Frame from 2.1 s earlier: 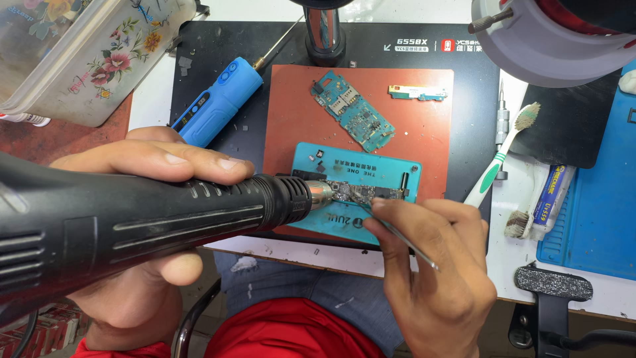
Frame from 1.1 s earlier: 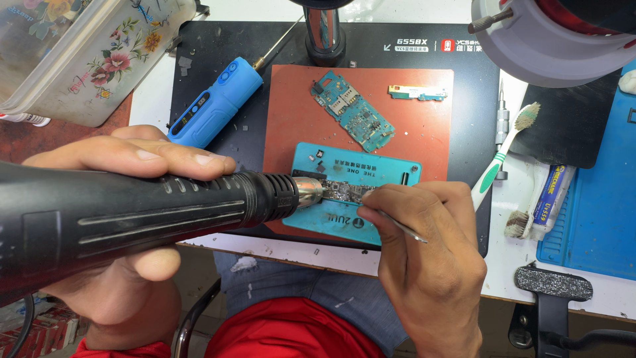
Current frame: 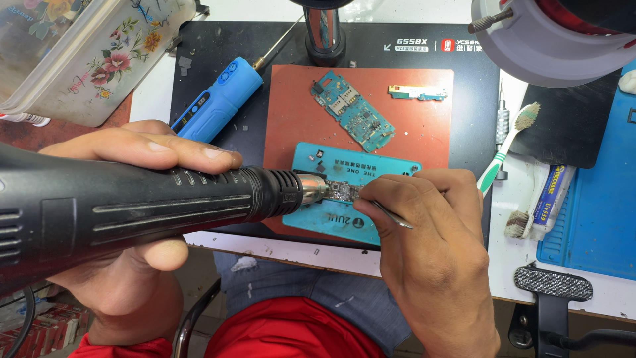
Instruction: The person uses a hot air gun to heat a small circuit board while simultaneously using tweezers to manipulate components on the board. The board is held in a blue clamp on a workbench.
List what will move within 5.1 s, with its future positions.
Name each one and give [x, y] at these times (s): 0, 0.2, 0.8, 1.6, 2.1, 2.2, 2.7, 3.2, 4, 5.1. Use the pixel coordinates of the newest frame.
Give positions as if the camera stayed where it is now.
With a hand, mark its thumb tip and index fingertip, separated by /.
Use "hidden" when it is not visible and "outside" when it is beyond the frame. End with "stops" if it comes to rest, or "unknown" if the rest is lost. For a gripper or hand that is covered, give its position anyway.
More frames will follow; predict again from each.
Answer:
black hot air gun: [146, 206] [146, 205] [139, 204] [136, 199] [142, 200] [144, 201] [139, 204] [135, 201] [129, 207] [140, 204]
metal tweezers: [379, 207] [377, 199] [376, 199] [384, 186] [378, 188] [377, 188] [376, 188] [373, 177] [373, 168] [390, 184]
left hand: [187, 260]/[171, 149] [182, 254]/[173, 153] [174, 255]/[158, 151] [177, 246]/[155, 143] [189, 256]/[171, 148] [195, 259]/[173, 145] [187, 260]/[164, 142] [173, 254]/[157, 149] [165, 255]/[150, 145] [184, 262]/[167, 143]
right hand: [358, 206]/[369, 192] [358, 196]/[368, 187] [361, 200]/[369, 188] [363, 193]/[375, 184] [358, 196]/[370, 187] [359, 196]/[369, 184] [361, 199]/[367, 184] [357, 193]/[368, 181] [372, 183]/[371, 178] [374, 189]/[378, 182]

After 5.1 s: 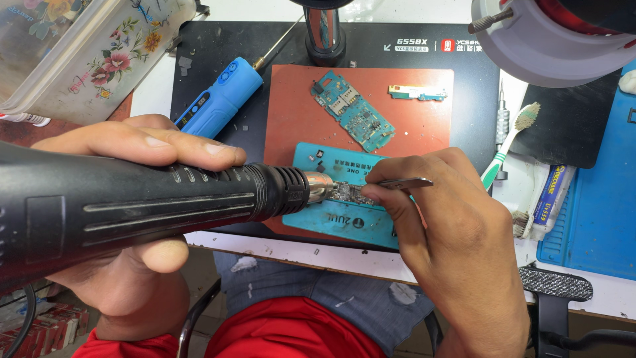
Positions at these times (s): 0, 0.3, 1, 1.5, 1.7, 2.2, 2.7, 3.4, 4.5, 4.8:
metal tweezers: [391, 184] [390, 188] [397, 191] [393, 193] [397, 190] [403, 193] [398, 193] [406, 196] [395, 209] [400, 206]
left hand: [186, 262]/[169, 142] [188, 260]/[168, 143] [188, 264]/[165, 144] [190, 264]/[167, 144] [189, 266]/[167, 145] [177, 259]/[155, 143] [177, 254]/[153, 145] [177, 256]/[152, 145] [181, 260]/[160, 152] [174, 255]/[151, 147]

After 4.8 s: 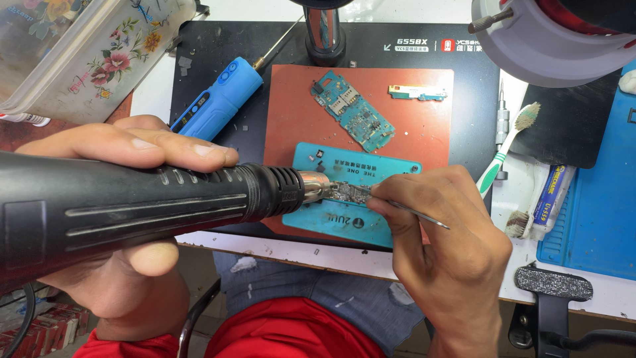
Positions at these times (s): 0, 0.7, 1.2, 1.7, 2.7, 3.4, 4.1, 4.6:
black hot air gun: [134, 208] [136, 207] [146, 209] [147, 210] [149, 208] [150, 206] [151, 211] [152, 216]
metal tweezers: [399, 206] [400, 193] [402, 193] [407, 194] [398, 194] [408, 184] [393, 232] [398, 242]
left hand: [173, 254]/[150, 147] [174, 257]/[153, 149] [195, 263]/[171, 150] [194, 264]/[173, 146] [198, 264]/[177, 143] [197, 258]/[177, 145] [193, 259]/[174, 151] [197, 263]/[176, 157]
right hand: [377, 195]/[385, 188] [379, 190]/[387, 185] [386, 187]/[389, 183] [384, 191]/[396, 179] [383, 186]/[387, 184] [381, 185]/[393, 176] [376, 217]/[376, 199] [386, 212]/[382, 201]

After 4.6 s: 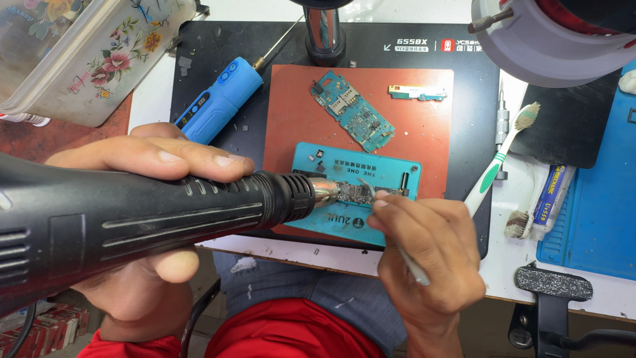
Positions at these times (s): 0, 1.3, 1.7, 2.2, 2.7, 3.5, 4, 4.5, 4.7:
black hot air gun: [152, 218] [145, 213] [143, 218] [141, 222] [132, 231] [128, 205] [128, 203] [125, 210] [127, 214]
metal tweezers: [399, 244] [405, 205] [407, 201] [399, 219] [416, 221] [424, 231] [393, 215] [400, 220] [395, 226]
left hand: [197, 265]/[176, 158] [198, 267]/[170, 157] [190, 264]/[163, 163] [183, 264]/[156, 167] [172, 272]/[151, 181] [157, 244]/[142, 157] [153, 240]/[139, 158] [154, 253]/[138, 169] [155, 256]/[141, 171]
right hand: [387, 212]/[383, 202] [380, 194]/[393, 185] [378, 192]/[390, 186] [374, 202]/[383, 196] [388, 201]/[397, 195] [380, 213]/[400, 197] [369, 201]/[380, 193] [372, 201]/[386, 198] [369, 208]/[384, 203]

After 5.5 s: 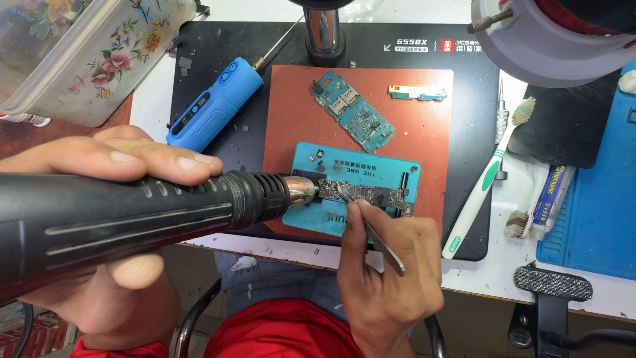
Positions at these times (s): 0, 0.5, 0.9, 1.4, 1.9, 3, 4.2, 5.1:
black hot air gun: [124, 220] [124, 214] [119, 215] [113, 212] [114, 213] [122, 209] [120, 221] [123, 217]
metal tweezers: [373, 233] [379, 235] [389, 221] [379, 214] [386, 209] [377, 205] [375, 216] [374, 210]
left hand: [162, 262]/[139, 161] [162, 258]/[143, 165] [151, 263]/[130, 167] [132, 261]/[114, 171] [139, 254]/[114, 160] [155, 249]/[141, 164] [158, 263]/[128, 181] [157, 257]/[136, 169]
right hand: [352, 204]/[365, 203] [355, 208]/[368, 208] [372, 192]/[384, 196] [355, 198]/[366, 197] [364, 189]/[376, 187] [350, 200]/[369, 189] stops

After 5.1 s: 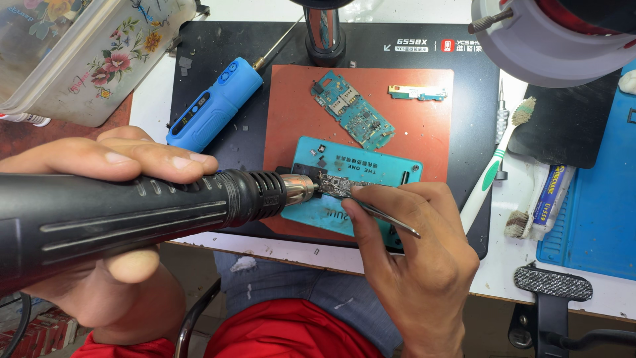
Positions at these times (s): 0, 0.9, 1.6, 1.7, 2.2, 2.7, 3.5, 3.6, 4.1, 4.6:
black hot air gun: [121, 218] [112, 214] [117, 214] [116, 213] [115, 208] [124, 209] [128, 197] [131, 194] [139, 186] [136, 176]
metal tweezers: [374, 210] [364, 217] [366, 221] [363, 220] [362, 221] [374, 222] [373, 210] [376, 207] [381, 190] [387, 188]
left hand: [155, 258]/[135, 170] [134, 261]/[115, 169] [147, 258]/[124, 168] [145, 258]/[122, 168] [142, 246]/[119, 156] [156, 254]/[141, 162] [163, 233]/[138, 141] [167, 233]/[141, 145] [177, 221]/[151, 139] [169, 213]/[135, 130]
right hand: [349, 203]/[365, 190] [342, 202]/[356, 197] [346, 206]/[357, 198] [340, 207]/[355, 199] [340, 206]/[356, 197] [353, 206]/[367, 199] [348, 203]/[367, 191] [347, 201]/[365, 193] [356, 190]/[376, 174] [355, 191]/[375, 170]

